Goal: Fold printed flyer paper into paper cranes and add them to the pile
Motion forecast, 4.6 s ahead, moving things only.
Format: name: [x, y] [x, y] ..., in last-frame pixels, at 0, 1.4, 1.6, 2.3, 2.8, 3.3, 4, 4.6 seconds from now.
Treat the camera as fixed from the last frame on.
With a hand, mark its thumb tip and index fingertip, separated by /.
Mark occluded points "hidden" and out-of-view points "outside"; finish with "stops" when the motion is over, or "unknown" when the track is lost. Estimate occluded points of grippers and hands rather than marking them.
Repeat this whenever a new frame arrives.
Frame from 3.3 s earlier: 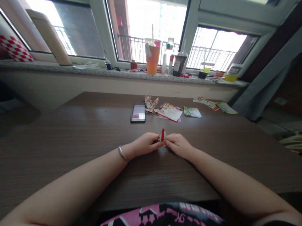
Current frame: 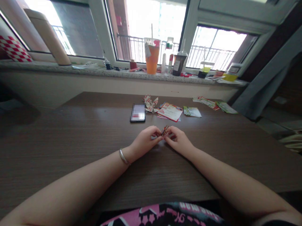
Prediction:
left hand: [162, 138]/[161, 136] [161, 138]/[162, 139] [161, 138]/[162, 138] [161, 136]/[162, 130] [164, 136]/[161, 137] [163, 137]/[161, 138] [163, 135]/[162, 131] [163, 134]/[161, 134]

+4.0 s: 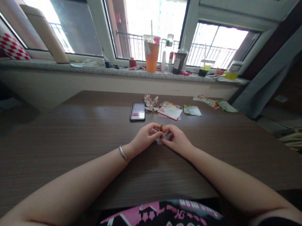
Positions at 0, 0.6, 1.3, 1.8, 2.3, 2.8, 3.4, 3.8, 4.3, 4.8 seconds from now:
left hand: [163, 133]/[161, 129] [162, 133]/[161, 133] [164, 133]/[164, 133] [162, 133]/[161, 133] [160, 129]/[158, 131] [165, 135]/[162, 130] [163, 132]/[162, 128] [164, 131]/[159, 132] [164, 132]/[163, 132] [166, 135]/[164, 136]
right hand: [161, 140]/[163, 134] [164, 134]/[164, 134] [168, 132]/[166, 133] [167, 128]/[169, 129] [167, 127]/[168, 128] [165, 131]/[165, 132] [165, 133]/[164, 132] [164, 135]/[165, 132] [164, 136]/[165, 131] [166, 134]/[164, 129]

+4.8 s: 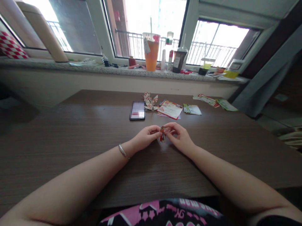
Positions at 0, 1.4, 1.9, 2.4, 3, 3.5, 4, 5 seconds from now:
right hand: [165, 133]/[164, 128] [165, 134]/[165, 132] [165, 134]/[165, 134] [165, 134]/[165, 135] [165, 135]/[165, 137] stops

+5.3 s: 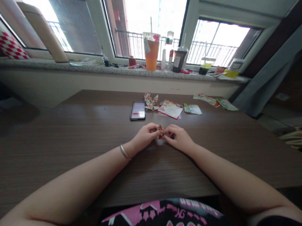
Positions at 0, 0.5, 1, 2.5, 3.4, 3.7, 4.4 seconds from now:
left hand: [164, 132]/[162, 132] [165, 132]/[164, 130] [165, 134]/[164, 135] [161, 133]/[163, 130] [161, 131]/[163, 132] [159, 130]/[161, 132] [158, 126]/[158, 128]
right hand: [163, 137]/[163, 137] [164, 133]/[166, 133] [168, 128]/[166, 130] [165, 130]/[167, 131] [165, 131]/[165, 132] [166, 130]/[166, 131] [169, 126]/[171, 128]

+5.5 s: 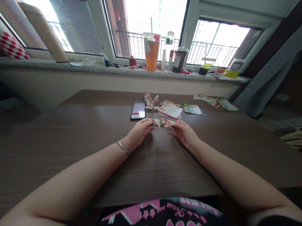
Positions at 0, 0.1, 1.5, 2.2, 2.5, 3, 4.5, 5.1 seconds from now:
printed flyer paper crane: [163, 124] [163, 124] [164, 129] [164, 130] [164, 129] stops
left hand: [154, 122]/[155, 121] [153, 122]/[155, 121] [163, 128]/[162, 130] [164, 128]/[161, 133] [163, 128]/[160, 132] [162, 127]/[161, 130] [161, 126]/[161, 127] [160, 126]/[162, 127]
right hand: [172, 124]/[175, 126] [172, 123]/[175, 125] [164, 129]/[164, 129] [164, 129]/[166, 132] [166, 129]/[165, 131] [166, 129]/[164, 129] [166, 127]/[164, 127] [167, 128]/[165, 125]

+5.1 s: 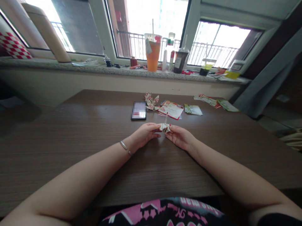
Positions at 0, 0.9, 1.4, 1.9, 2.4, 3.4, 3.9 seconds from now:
printed flyer paper crane: [165, 127] [165, 127] [165, 126] [165, 125] [166, 121] [166, 121] [162, 119]
left hand: [162, 126]/[163, 127] [162, 125]/[163, 127] [162, 125]/[162, 127] [161, 125]/[161, 127] [159, 121]/[160, 123] [154, 117]/[153, 123] [158, 122]/[154, 119]
right hand: [168, 128]/[167, 126] [169, 127]/[167, 125] [169, 127]/[166, 125] [171, 123]/[169, 125] [175, 119]/[174, 125] [179, 117]/[181, 126] [176, 122]/[175, 131]

